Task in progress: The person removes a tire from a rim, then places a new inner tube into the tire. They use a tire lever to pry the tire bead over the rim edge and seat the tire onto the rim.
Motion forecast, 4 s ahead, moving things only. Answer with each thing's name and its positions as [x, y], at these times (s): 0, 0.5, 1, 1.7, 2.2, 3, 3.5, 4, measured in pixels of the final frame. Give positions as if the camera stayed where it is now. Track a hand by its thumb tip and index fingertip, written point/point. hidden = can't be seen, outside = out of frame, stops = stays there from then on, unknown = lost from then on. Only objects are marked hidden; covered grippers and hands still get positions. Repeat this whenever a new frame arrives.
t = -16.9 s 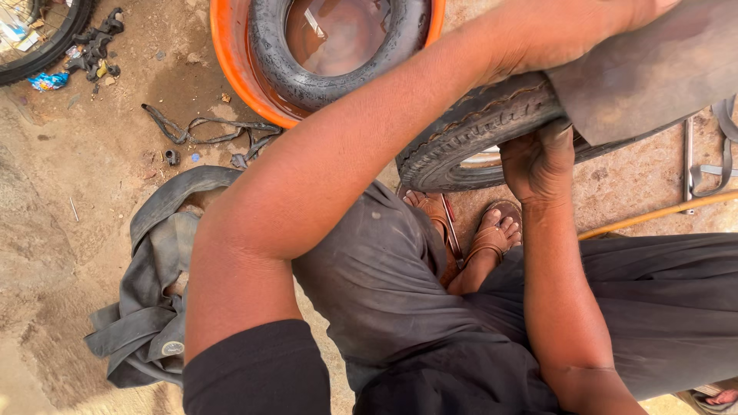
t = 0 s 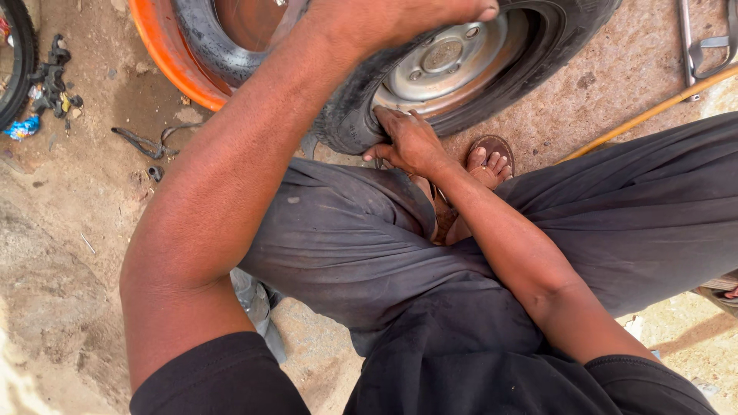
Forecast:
black tire on silver rim: [450, 52] [512, 51] [505, 82] [504, 87] [519, 97] [539, 82] [543, 70] [518, 59]
right hand: [368, 158]/[384, 123] [429, 138]/[438, 106] [414, 115]/[420, 101] [387, 134]/[389, 119] [386, 133]/[391, 116] [659, 46]/[626, 18] [681, 30]/outside [569, 71]/[522, 31]

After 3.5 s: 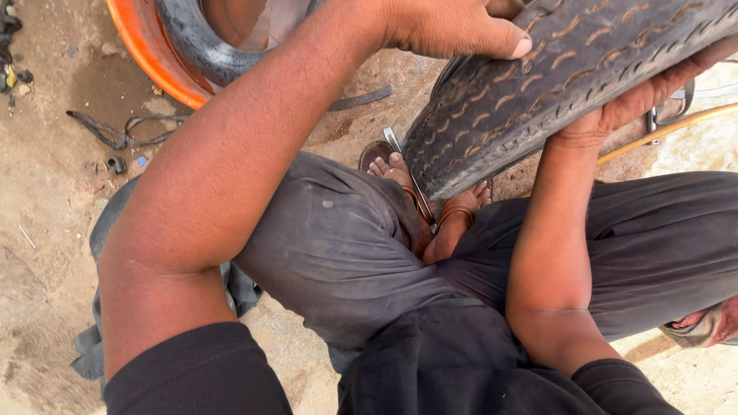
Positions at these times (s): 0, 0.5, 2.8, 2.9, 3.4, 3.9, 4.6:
black tire on silver rim: [571, 86] [556, 69] [488, 40] [484, 32] [491, 34] [518, 76] [515, 45]
left hand: [524, 43]/[511, 25] [508, 26]/[484, 32] outside outside outside [413, 56]/[388, 48] outside
right hand: [701, 62]/[701, 18] [599, 90]/[553, 45] [454, 20]/outside [420, 21]/[423, 2] [413, 22]/[448, 33] [432, 127]/[472, 120] outside/[446, 7]

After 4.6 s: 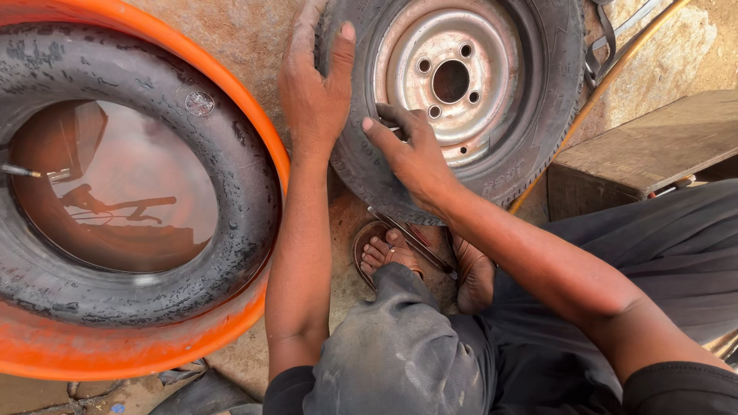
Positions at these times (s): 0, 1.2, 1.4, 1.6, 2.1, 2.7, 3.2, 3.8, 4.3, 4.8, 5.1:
black tire on silver rim: [450, 83] [460, 96] [460, 94] [456, 90] [413, 77] [416, 80] [422, 89] [446, 107] stops
inflated black inner tube: [115, 179] [115, 179] [115, 179] [115, 179] [115, 179] [115, 179] [115, 179] [115, 179] [115, 179] [83, 171] outside
small thin metal tool: hidden hidden hidden hidden hidden hidden hidden hidden [436, 273] [472, 293] [477, 314]
left hand: [349, 34]/outside [466, 159]/[445, 118] [484, 135]/[464, 102] [473, 126]/[442, 122] [444, 148]/[416, 117] [461, 226]/[449, 155] [471, 216]/[465, 174] [362, 273]/[340, 263] [279, 264]/[221, 246] [242, 242]/[150, 207] [109, 359]/outside
right hand: [371, 121]/[380, 109] [526, 60]/[568, 13] [526, 60]/[567, 16] [529, 64]/outside [493, 95]/[566, 27] [514, 190]/[474, 131] [488, 268]/[472, 256] [423, 238]/[424, 218] [445, 284]/[439, 264] [491, 304]/[486, 280] [501, 320]/[487, 294]

